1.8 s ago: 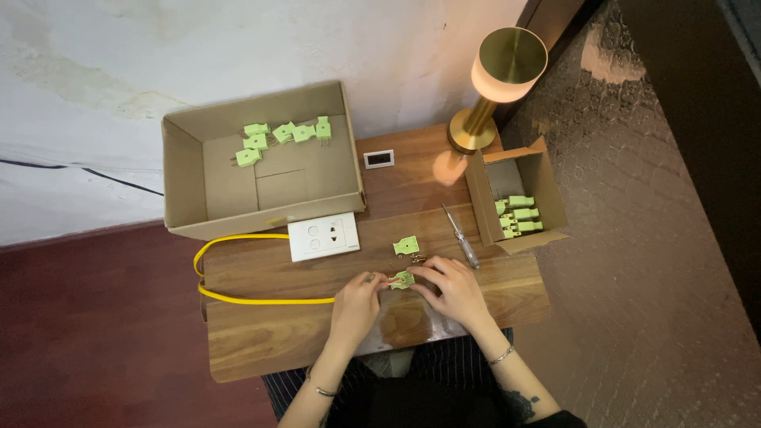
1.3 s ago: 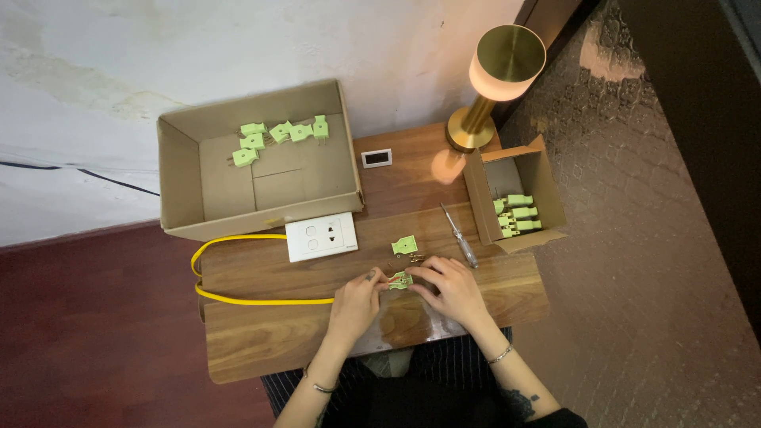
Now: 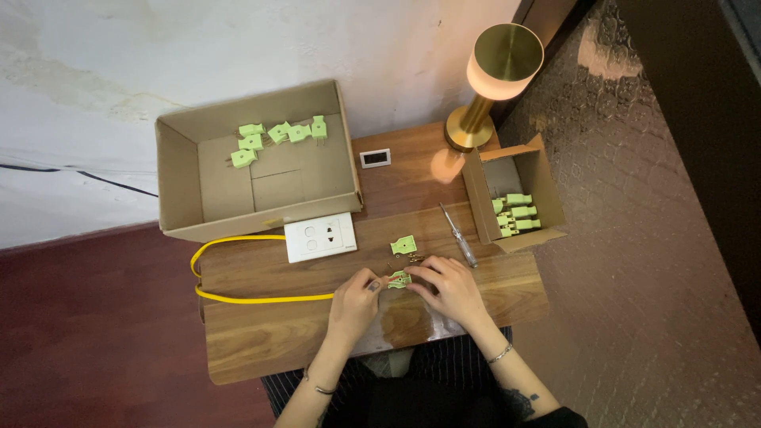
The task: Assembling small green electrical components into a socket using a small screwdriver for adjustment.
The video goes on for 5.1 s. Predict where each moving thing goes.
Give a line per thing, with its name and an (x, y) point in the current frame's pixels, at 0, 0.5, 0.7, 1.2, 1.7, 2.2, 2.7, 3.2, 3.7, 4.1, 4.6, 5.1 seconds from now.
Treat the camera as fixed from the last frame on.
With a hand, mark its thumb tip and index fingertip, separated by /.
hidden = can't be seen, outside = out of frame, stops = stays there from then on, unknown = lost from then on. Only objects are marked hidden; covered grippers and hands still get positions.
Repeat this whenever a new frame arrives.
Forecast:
brass plug prong: (414, 262) (414, 262) (414, 262) (414, 262) (415, 261) (417, 264) (413, 279) (407, 281) (407, 282) (407, 281) (413, 280) (414, 279)
right hand: (408, 285)/(409, 273) (408, 285)/(409, 272) (408, 286)/(408, 271) (411, 283)/(409, 271) (424, 267)/(422, 262) (425, 268)/(423, 265) (416, 280)/(416, 280) (420, 282)/(413, 284) (410, 289)/(411, 285) (410, 286)/(411, 285) (420, 271)/(419, 269) (421, 265)/(420, 260)

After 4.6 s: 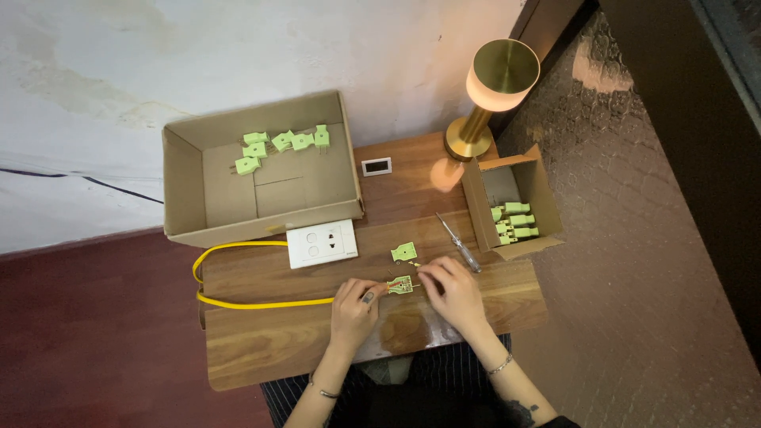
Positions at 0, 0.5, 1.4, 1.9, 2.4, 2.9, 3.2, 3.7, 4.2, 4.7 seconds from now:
brass plug prong: (415, 265) (415, 269) (409, 278) (408, 280) (407, 280) (409, 280) (408, 279) (407, 279) (408, 279) (414, 277)
right hand: (420, 278)/(419, 275) (422, 272)/(421, 267) (422, 280)/(416, 282) (411, 288)/(411, 283) (408, 290)/(412, 284) (408, 291)/(408, 281) (408, 289)/(409, 280) (412, 289)/(411, 283) (412, 289)/(410, 284) (414, 264)/(410, 254)

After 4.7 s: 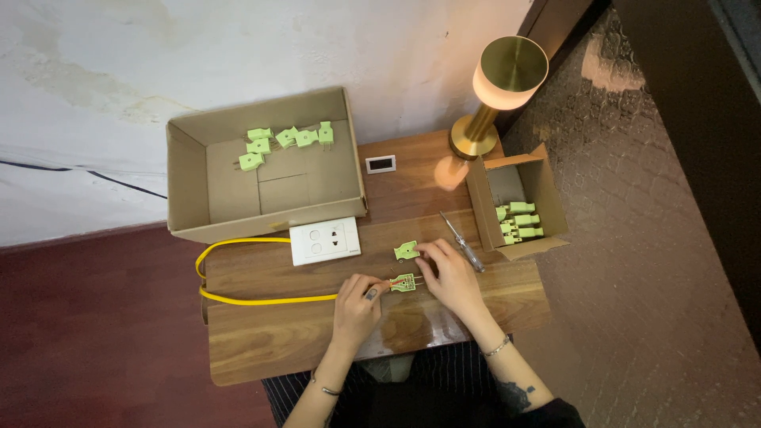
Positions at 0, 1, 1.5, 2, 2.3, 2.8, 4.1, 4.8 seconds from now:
green plug cover: (407, 250) (420, 252) (416, 258) (404, 282) stops
left hand: (384, 287)/(387, 288) (382, 286)/(387, 288) (384, 287)/(386, 289) (385, 286)/(386, 287) (385, 285)/(386, 287) (386, 285)/(385, 288) (385, 285)/(386, 288) (404, 297)/(395, 278)
right hand: (417, 263)/(413, 252) (423, 266)/(423, 253) (419, 272)/(418, 252) (408, 295)/(405, 276) (407, 294)/(405, 277) (407, 294)/(405, 276) (405, 293)/(405, 277) (408, 293)/(406, 282)

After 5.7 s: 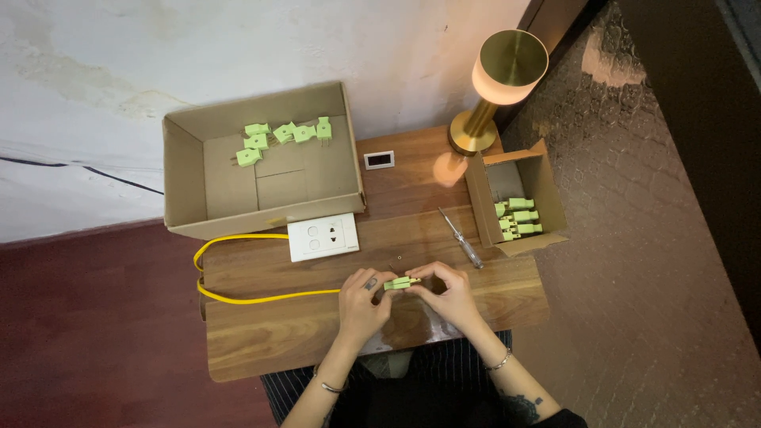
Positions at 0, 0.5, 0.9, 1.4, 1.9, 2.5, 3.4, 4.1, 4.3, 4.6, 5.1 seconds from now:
left hand: (400, 287)/(396, 280) (401, 288)/(396, 284) (402, 286)/(400, 281) (403, 287)/(400, 282) (402, 288)/(399, 286) (400, 290)/(399, 284) (393, 290)/(393, 291) (387, 292)/(388, 287) (388, 269)/(390, 266) (397, 262)/(393, 259) (399, 262)/(395, 260)

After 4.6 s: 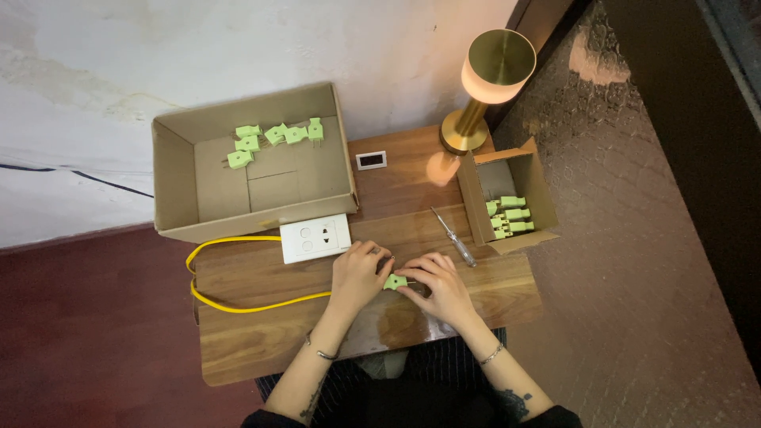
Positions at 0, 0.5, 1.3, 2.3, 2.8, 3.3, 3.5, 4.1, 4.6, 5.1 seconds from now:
green plug base shell: (396, 284) (398, 284) (401, 282) (402, 282) (398, 283) (399, 286) (399, 289) (388, 279) (369, 272) (370, 272)
green plug cover: (396, 281) (398, 281) (401, 280) (402, 279) (398, 281) (399, 284) (399, 286) (389, 282) (370, 274) (371, 273)
tiny metal nut: (394, 257) (392, 257) (394, 275) hidden hidden hidden hidden hidden hidden hidden
left hand: (391, 262)/(387, 259) (393, 262)/(389, 260) (393, 287)/(391, 282) (391, 293)/(393, 286) (392, 292)/(395, 285) (398, 292)/(395, 289) (398, 295)/(394, 289) (383, 289)/(385, 279) (367, 279)/(370, 269) (370, 282)/(370, 268)
right hand: (399, 289)/(399, 277) (400, 289)/(399, 276) (400, 289)/(399, 277) (401, 288)/(400, 277) (401, 292)/(399, 274) (402, 293)/(401, 279) (400, 289)/(400, 281) (394, 278)/(392, 269) (385, 272)/(383, 261) (391, 266)/(390, 265)

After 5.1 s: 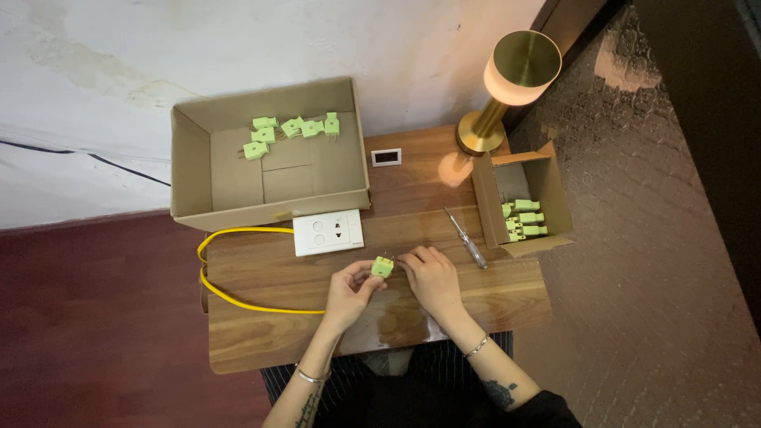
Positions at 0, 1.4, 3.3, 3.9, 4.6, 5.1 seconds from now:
green plug base shell: (382, 267) (416, 264) (412, 257) stops
green plug cover: (383, 269) (417, 266) (412, 259) stops
clear-handled screwdriver: (467, 239) (467, 239) (467, 239) (466, 240) (451, 271) (446, 272)
left hand: (382, 277)/(382, 263) (423, 274)/(420, 267) (412, 267)/(410, 258) stops
right hand: (403, 263)/(402, 262) (424, 269)/(421, 268) (585, 406)/(589, 417) (467, 266)/(475, 249) (472, 286)/(467, 271) (476, 280)/(461, 271)

